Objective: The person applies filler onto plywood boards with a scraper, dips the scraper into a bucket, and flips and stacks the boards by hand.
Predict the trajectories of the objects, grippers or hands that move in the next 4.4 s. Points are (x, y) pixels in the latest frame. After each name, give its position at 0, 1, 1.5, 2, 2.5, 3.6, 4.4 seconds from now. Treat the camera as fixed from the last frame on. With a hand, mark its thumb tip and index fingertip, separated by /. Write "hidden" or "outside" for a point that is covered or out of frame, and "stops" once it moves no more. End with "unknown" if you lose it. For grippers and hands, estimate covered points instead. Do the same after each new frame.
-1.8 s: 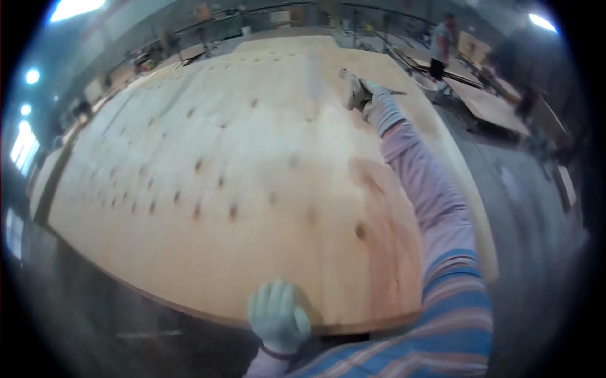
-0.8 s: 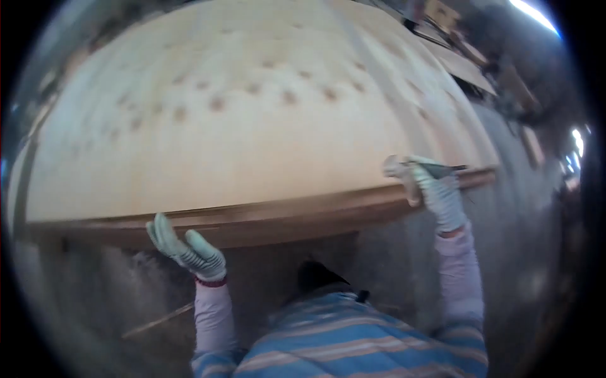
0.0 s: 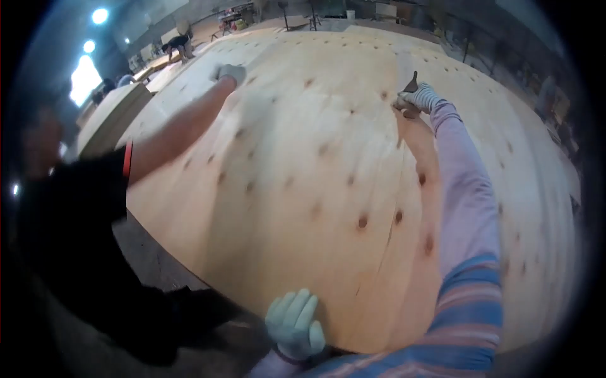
metal scraper with a lump of filler: (408, 94) outside hidden hidden hidden (563, 189) (534, 140)
large knotted plywood board: (331, 151) (331, 151) (331, 151) (331, 151) (331, 151) (331, 151) (536, 98)
left hand: (314, 322)/(314, 300) outside outside unknown
right hand: (399, 97)/(400, 95) outside unknown

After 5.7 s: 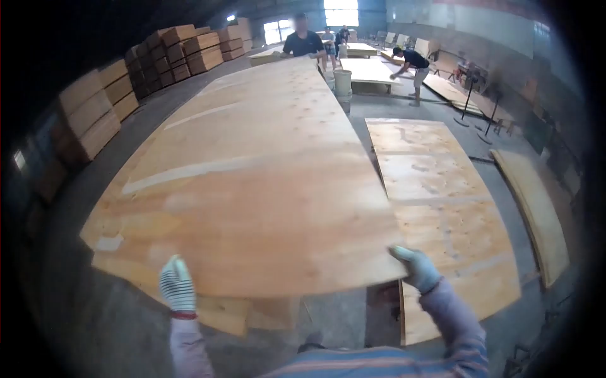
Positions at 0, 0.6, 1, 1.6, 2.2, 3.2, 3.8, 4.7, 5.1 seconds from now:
metal scraper with a lump of filler: hidden hidden hidden hidden hidden hidden outside (494, 357) (481, 307)
large knotted plywood board: (260, 156) (296, 160) (279, 135) (488, 227) (433, 286) (451, 256) stops
left hand: (188, 268)/(183, 262) (143, 236)/(118, 229) (351, 263)/(296, 190) (489, 326)/(505, 305) (400, 341)/(394, 346) (391, 345)/(383, 341) outside (403, 302)/(410, 288) (412, 296)/(424, 281)
right hand: (396, 250)/(386, 251) (392, 308)/(388, 306) (355, 321)/(342, 327) (396, 357)/(383, 354) (396, 368)/(393, 369) unknown

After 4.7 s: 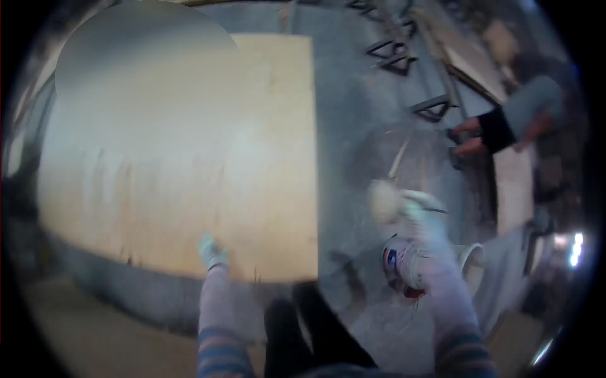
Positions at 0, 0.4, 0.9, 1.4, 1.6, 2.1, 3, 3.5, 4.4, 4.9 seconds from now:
metal scraper with a lump of filler: (398, 202) (269, 133) (265, 193) (241, 288) (230, 271) (122, 213) (126, 252) (79, 219) (105, 258) (86, 236)
left hand: (226, 246)/(208, 235) (219, 236)/(201, 212) (219, 233)/(203, 211) (193, 241)/(185, 216) (163, 242)/(150, 223) (127, 233)/(121, 213) (106, 219)/(100, 203) (71, 219)/(66, 204) stops
right hand: (407, 205)/(405, 194) (278, 125)/(272, 125) (269, 190)/(265, 186) (245, 288)/(248, 282) (232, 279)/(239, 272) (120, 211)/(126, 205) (129, 255)/(126, 249) (77, 217)/(82, 214) (105, 260)/(107, 257) (86, 241)/(86, 236)

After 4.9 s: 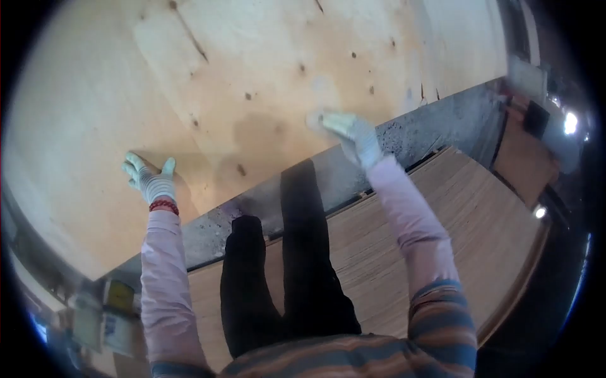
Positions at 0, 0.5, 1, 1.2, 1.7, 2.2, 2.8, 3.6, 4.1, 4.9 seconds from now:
metal scraper with a lump of filler: (321, 121) (107, 28) (106, 67) (199, 184) (61, 254) hidden (98, 278) (117, 316) outside outside
left hand: (171, 162)/(129, 153) (103, 172)/(72, 149) (100, 172)/(74, 149) (102, 167)/(75, 147) (66, 237)/(56, 235) (53, 251)/(49, 255) (54, 253)/(51, 257) (64, 251)/(63, 247) (141, 373)/(139, 365) outside
right hand: (330, 132)/(326, 118) (115, 6)/(108, 10) (108, 67)/(106, 67) (206, 188)/(196, 182) (58, 258)/(58, 241) unknown

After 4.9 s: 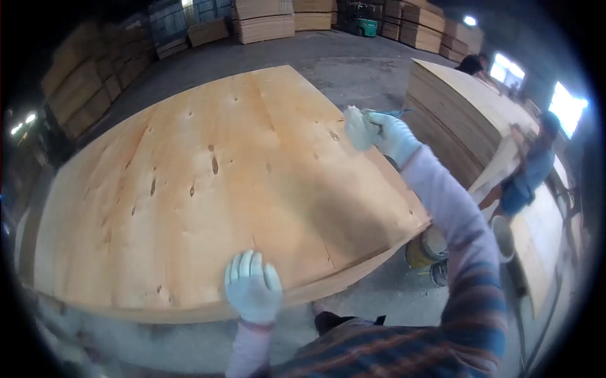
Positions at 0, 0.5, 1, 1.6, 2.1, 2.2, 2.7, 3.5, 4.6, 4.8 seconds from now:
metal scraper with a lump of filler: (364, 127) (314, 147) (285, 118) (316, 256) (272, 153) (262, 153) (190, 183) (164, 166) (107, 201) (92, 280)
left hand: (266, 267)/(257, 256) (269, 268)/(260, 253) (229, 268)/(214, 250) (181, 300)/(174, 282) (134, 284)/(128, 272) (134, 283)/(128, 272) (95, 290)/(91, 280) (72, 284)/(71, 277) (69, 285)/(66, 275) (59, 293)/(57, 283)
right hand: (368, 116)/(362, 116) (304, 151)/(306, 149) (285, 107)/(284, 108) (318, 259)/(310, 248) (265, 147)/(271, 147) (257, 155)/(263, 153) (187, 172)/(190, 173) (159, 164)/(167, 161) (103, 203)/(110, 199) (90, 284)/(93, 276)

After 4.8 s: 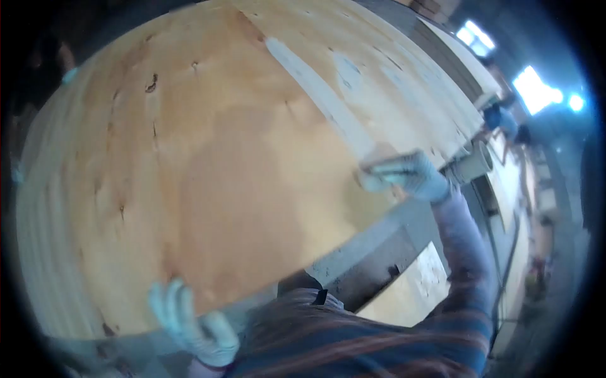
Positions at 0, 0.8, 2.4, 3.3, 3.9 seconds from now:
metal scraper with a lump of filler: (375, 174) (196, 54) (87, 116) (57, 314) (44, 298)
left hand: (204, 311)/(181, 289) (108, 300)/(95, 289) (53, 289)/(47, 281) unknown
right hand: (382, 179)/(372, 166) (189, 51)/(197, 50) (83, 104)/(88, 101) (55, 313)/(53, 305) (43, 300)/(42, 292)

